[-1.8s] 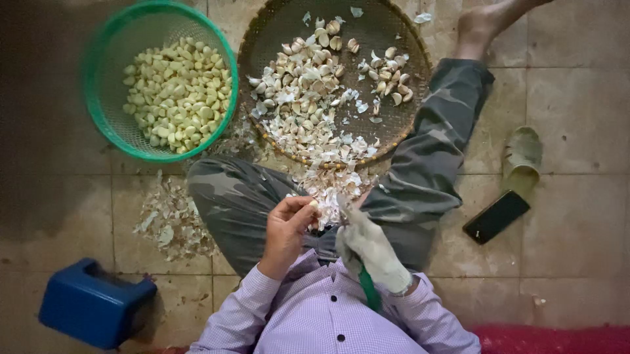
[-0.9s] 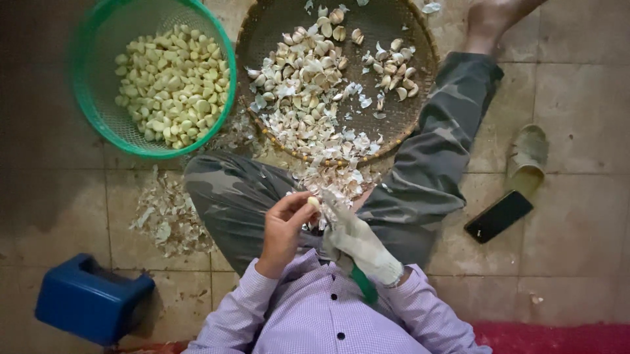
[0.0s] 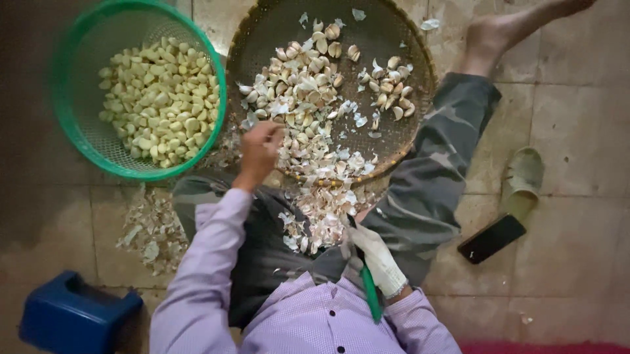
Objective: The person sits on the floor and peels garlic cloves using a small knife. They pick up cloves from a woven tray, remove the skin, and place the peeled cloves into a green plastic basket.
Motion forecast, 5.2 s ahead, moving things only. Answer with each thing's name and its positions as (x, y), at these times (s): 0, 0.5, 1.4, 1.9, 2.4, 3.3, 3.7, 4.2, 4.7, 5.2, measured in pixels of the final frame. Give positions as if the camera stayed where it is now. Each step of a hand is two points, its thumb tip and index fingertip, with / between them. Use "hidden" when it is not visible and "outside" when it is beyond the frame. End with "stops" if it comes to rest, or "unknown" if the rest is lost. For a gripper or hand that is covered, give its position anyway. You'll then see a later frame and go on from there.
small green-handled knife: (363, 267) (369, 265) (349, 286) (344, 313) (343, 315) (340, 324) (338, 314) (338, 318) (339, 310) (341, 311)
garlic clove: hidden (320, 85) (324, 228) (300, 254) (304, 266) (309, 264) (307, 269) (311, 270) (311, 267) (313, 264)
left hand: (284, 129)/(284, 127) (315, 103)/(327, 83) (326, 233)/(321, 223) (308, 263)/(294, 230) (308, 277)/(299, 246) (309, 271)/(305, 255) (311, 278)/(303, 264) (314, 278)/(311, 267) (320, 271)/(310, 254) (320, 267)/(300, 254)
right hand: (349, 231)/(342, 232) (353, 226)/(338, 218) (345, 257)/(329, 244) (331, 295)/(325, 251) (323, 296)/(317, 244) (323, 291)/(307, 274) (320, 290)/(315, 255) (327, 281)/(318, 254) (325, 271)/(317, 286) (327, 264)/(324, 290)

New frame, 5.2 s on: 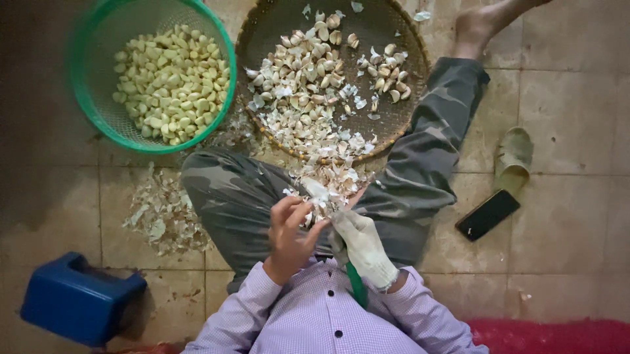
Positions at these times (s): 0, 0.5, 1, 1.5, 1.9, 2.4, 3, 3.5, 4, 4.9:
small green-handled knife: (348, 259) (347, 257) (366, 256) (361, 257) (377, 250) (356, 264) (347, 265) (362, 264) (360, 270) (354, 264)
garlic clove: (320, 216) (322, 211) (321, 208) (320, 206) (310, 205) (311, 214) (314, 224) (312, 218) (318, 224) (317, 218)
left hand: (327, 218)/(309, 201) (329, 217)/(322, 202) (307, 203)/(310, 193) (319, 206)/(325, 199) (316, 208)/(313, 200) (327, 218)/(319, 207) (321, 225)/(321, 215) (322, 227)/(309, 200) (322, 233)/(318, 217) (326, 224)/(317, 205)
right hand: (334, 216)/(332, 239) (336, 213)/(336, 228) (359, 208)/(353, 233) (354, 208)/(352, 241) (377, 207)/(361, 220) (334, 237)/(322, 214) (329, 238)/(318, 226) (345, 230)/(332, 215) (335, 243)/(317, 231) (336, 229)/(332, 236)

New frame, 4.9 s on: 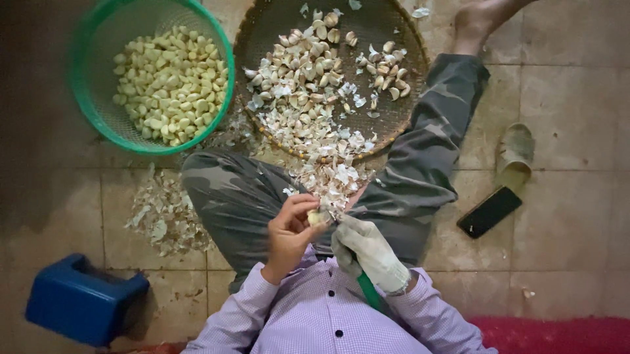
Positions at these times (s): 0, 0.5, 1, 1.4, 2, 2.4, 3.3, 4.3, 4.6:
left hand: (326, 224)/(317, 205) (311, 219)/(305, 204) (315, 224)/(311, 213) (314, 227)/(312, 214) (304, 218)/(316, 202) (322, 230)/(328, 215) (321, 229)/(317, 223) (308, 219)/(305, 220) (311, 222)/(307, 220)
right hand: (335, 229)/(332, 235) (342, 238)/(327, 212) (328, 242)/(315, 231) (327, 245)/(310, 230) (348, 233)/(322, 218) (347, 229)/(328, 223) (331, 248)/(321, 214) (328, 248)/(319, 209) (332, 239)/(324, 212)

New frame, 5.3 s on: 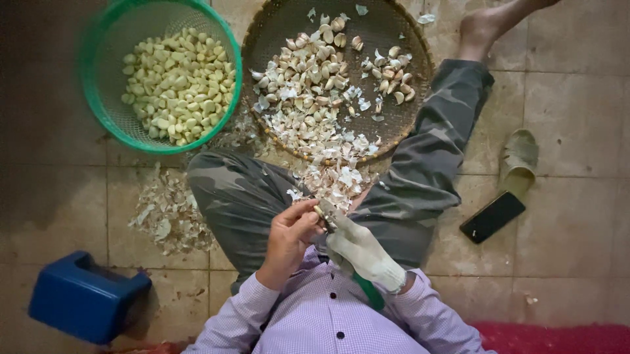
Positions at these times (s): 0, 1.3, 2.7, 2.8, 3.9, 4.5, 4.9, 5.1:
small green-handled knife: (349, 265) (358, 258) (370, 238) (371, 236) (352, 251) (359, 252) (361, 251) (355, 252)
left hand: (316, 215)/(317, 201) (311, 214)/(311, 202) (322, 105)/(322, 104) (318, 105)/(319, 100) (325, 207)/(320, 205) (323, 200)/(319, 186) (324, 209)/(325, 191) (329, 214)/(323, 200)
right hand: (329, 242)/(318, 216) (339, 228)/(329, 207) (363, 202)/(354, 192) (363, 202)/(355, 191) (337, 222)/(328, 199) (343, 215)/(343, 243) (345, 225)/(333, 202) (334, 231)/(327, 203)

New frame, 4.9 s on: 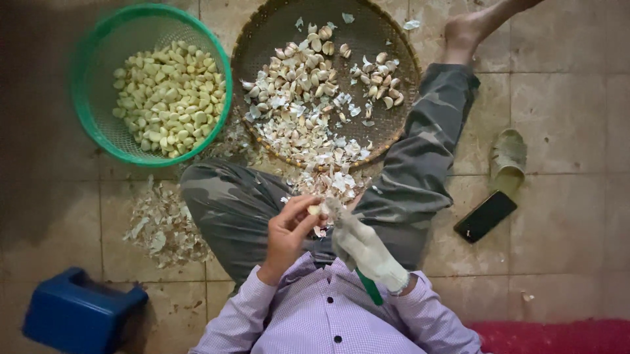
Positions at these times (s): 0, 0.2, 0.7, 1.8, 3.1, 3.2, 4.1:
small green-handled knife: (354, 259) (348, 259) (360, 254) (354, 258) (354, 262) (357, 257) (366, 237)
garlic clove: (314, 209) (317, 215) (305, 220) (321, 228) (304, 215) (298, 212) hidden
left hand: (316, 217)/(316, 200) (321, 223)/(315, 209) (309, 223)/(307, 213) (331, 237)/(321, 224) (311, 220)/(298, 208) (303, 215)/(294, 205) (290, 122)/(289, 115)
right hand: (338, 233)/(325, 210) (327, 239)/(319, 211) (347, 219)/(335, 210) (336, 218)/(332, 239) (343, 225)/(330, 236) (347, 219)/(339, 245) (355, 207)/(348, 190)

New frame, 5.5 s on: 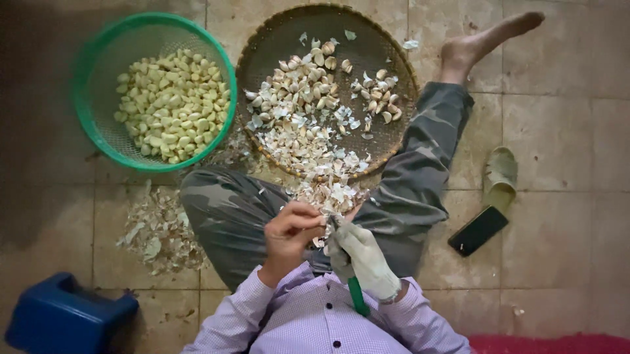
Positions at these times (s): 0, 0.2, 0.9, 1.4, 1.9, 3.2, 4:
small green-handled knife: (348, 265) (346, 265) (355, 268) (344, 269) (359, 265) (358, 263) (349, 252)
garlic clove: (322, 217) (313, 211) hidden hidden (312, 217) (294, 211) (317, 210)
left hand: (325, 228)/(319, 224) (314, 214)/(313, 204) (315, 223)/(310, 212) (320, 231)/(317, 226) (304, 221)/(312, 209) (294, 214)/(295, 203) (321, 215)/(310, 211)
right hand: (337, 229)/(336, 245) (339, 223)/(339, 253) (341, 239)/(339, 210) (327, 247)/(317, 221) (349, 228)/(351, 197) (351, 225)/(349, 196) (338, 219)/(329, 197)

